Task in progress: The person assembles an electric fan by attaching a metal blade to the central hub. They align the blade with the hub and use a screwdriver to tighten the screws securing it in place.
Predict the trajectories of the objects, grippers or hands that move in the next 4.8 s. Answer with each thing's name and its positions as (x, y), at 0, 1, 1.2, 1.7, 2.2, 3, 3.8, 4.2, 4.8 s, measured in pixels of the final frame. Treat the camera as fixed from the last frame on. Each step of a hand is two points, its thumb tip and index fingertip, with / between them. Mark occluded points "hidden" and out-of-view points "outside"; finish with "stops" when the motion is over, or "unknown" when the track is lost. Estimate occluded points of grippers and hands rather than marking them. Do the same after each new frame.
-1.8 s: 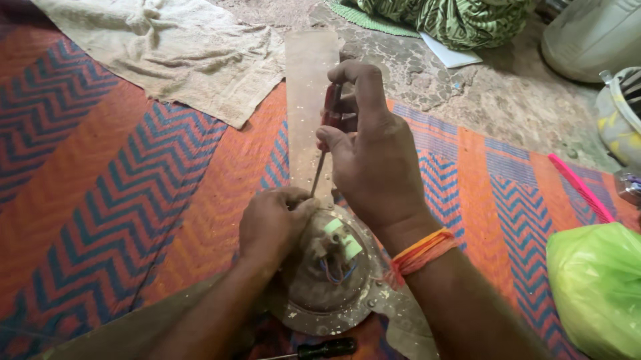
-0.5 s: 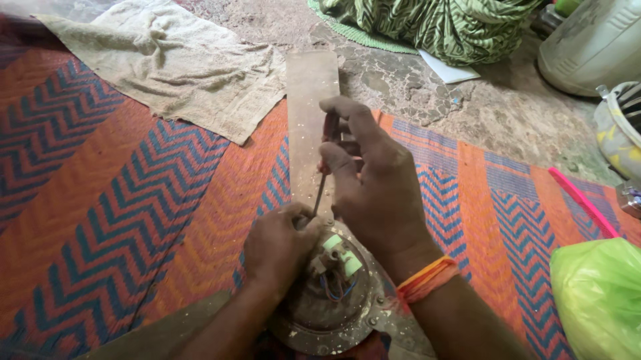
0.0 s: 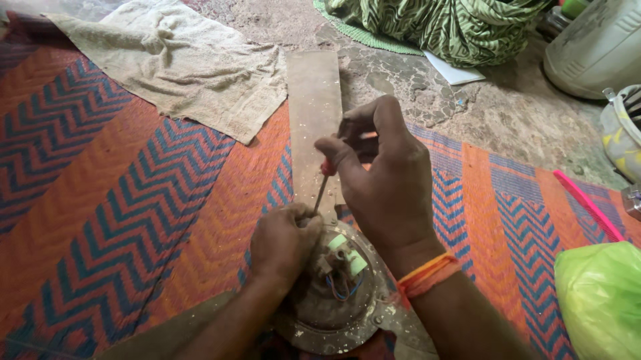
red-handled screwdriver: (329, 167) (334, 165) (330, 170) (321, 166) (321, 173) (314, 177) (271, 292) (257, 288) (245, 289)
dusty metal ceiling fan: (329, 288) (326, 289) (327, 288) (329, 290) (328, 289) (328, 288) (314, 293) (315, 299) (309, 303)
left hand: (319, 219)/(315, 217) (322, 221)/(315, 217) (320, 222)/(310, 221) (319, 221)/(312, 218) (319, 219)/(311, 214) (316, 222)/(309, 221) (257, 291)/(262, 291) (264, 289)/(263, 291) (251, 293)/(252, 298)
right hand: (320, 139)/(353, 128) (320, 128)/(347, 110) (323, 143)/(348, 127) (320, 154)/(309, 118) (329, 157)/(320, 133) (310, 164)/(306, 138) (287, 299)/(277, 237) (277, 289)/(266, 217) (259, 289)/(256, 213)

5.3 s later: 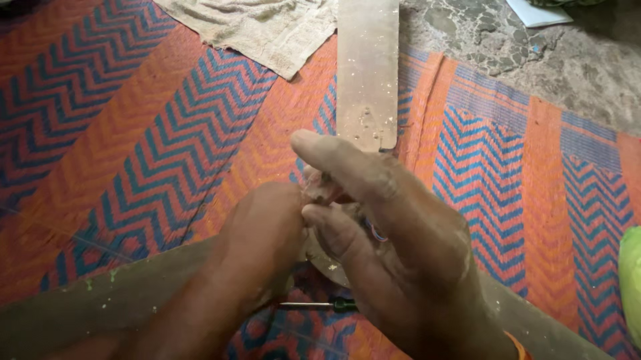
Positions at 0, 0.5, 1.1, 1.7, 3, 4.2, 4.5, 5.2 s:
red-handled screwdriver: (319, 192) (307, 196) (318, 199) (325, 187) (374, 155) (395, 139) (391, 134) (389, 138)
dusty metal ceiling fan: (346, 238) (347, 240) (347, 241) (346, 235) (388, 209) stops
left hand: (304, 234)/(304, 224) (300, 243)/(301, 225) (303, 241)/(309, 217) (309, 239)/(300, 224) (348, 201)/(341, 201) (350, 200)/(343, 192) (350, 201)/(345, 197) (348, 198)/(338, 195)
right hand: (315, 212)/(312, 136) (327, 208)/(324, 124) (310, 211)/(323, 145) (323, 202)/(328, 100) (378, 160)/(404, 68) (384, 144)/(414, 56) (382, 138)/(405, 51) (382, 136)/(403, 56)

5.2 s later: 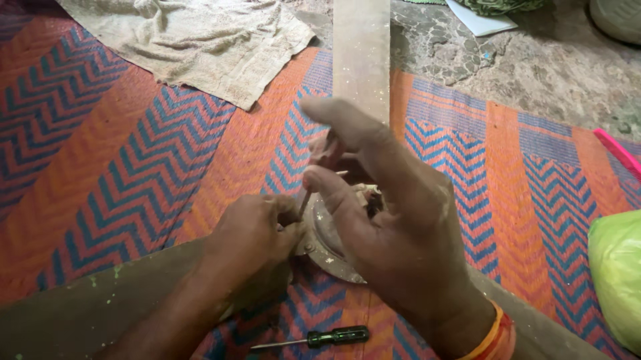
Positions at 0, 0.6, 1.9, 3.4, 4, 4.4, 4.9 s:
left hand: (307, 227)/(298, 225) (306, 227)/(297, 223) (305, 225)/(300, 217) (304, 224)/(300, 224) (301, 224)/(297, 219) (304, 223)/(308, 211) (307, 223)/(303, 216)
right hand: (309, 172)/(313, 98) (304, 180)/(302, 100) (313, 173)/(318, 86) (304, 182)/(312, 100) (314, 178)/(313, 100) (296, 188)/(306, 112) (309, 185)/(310, 98)

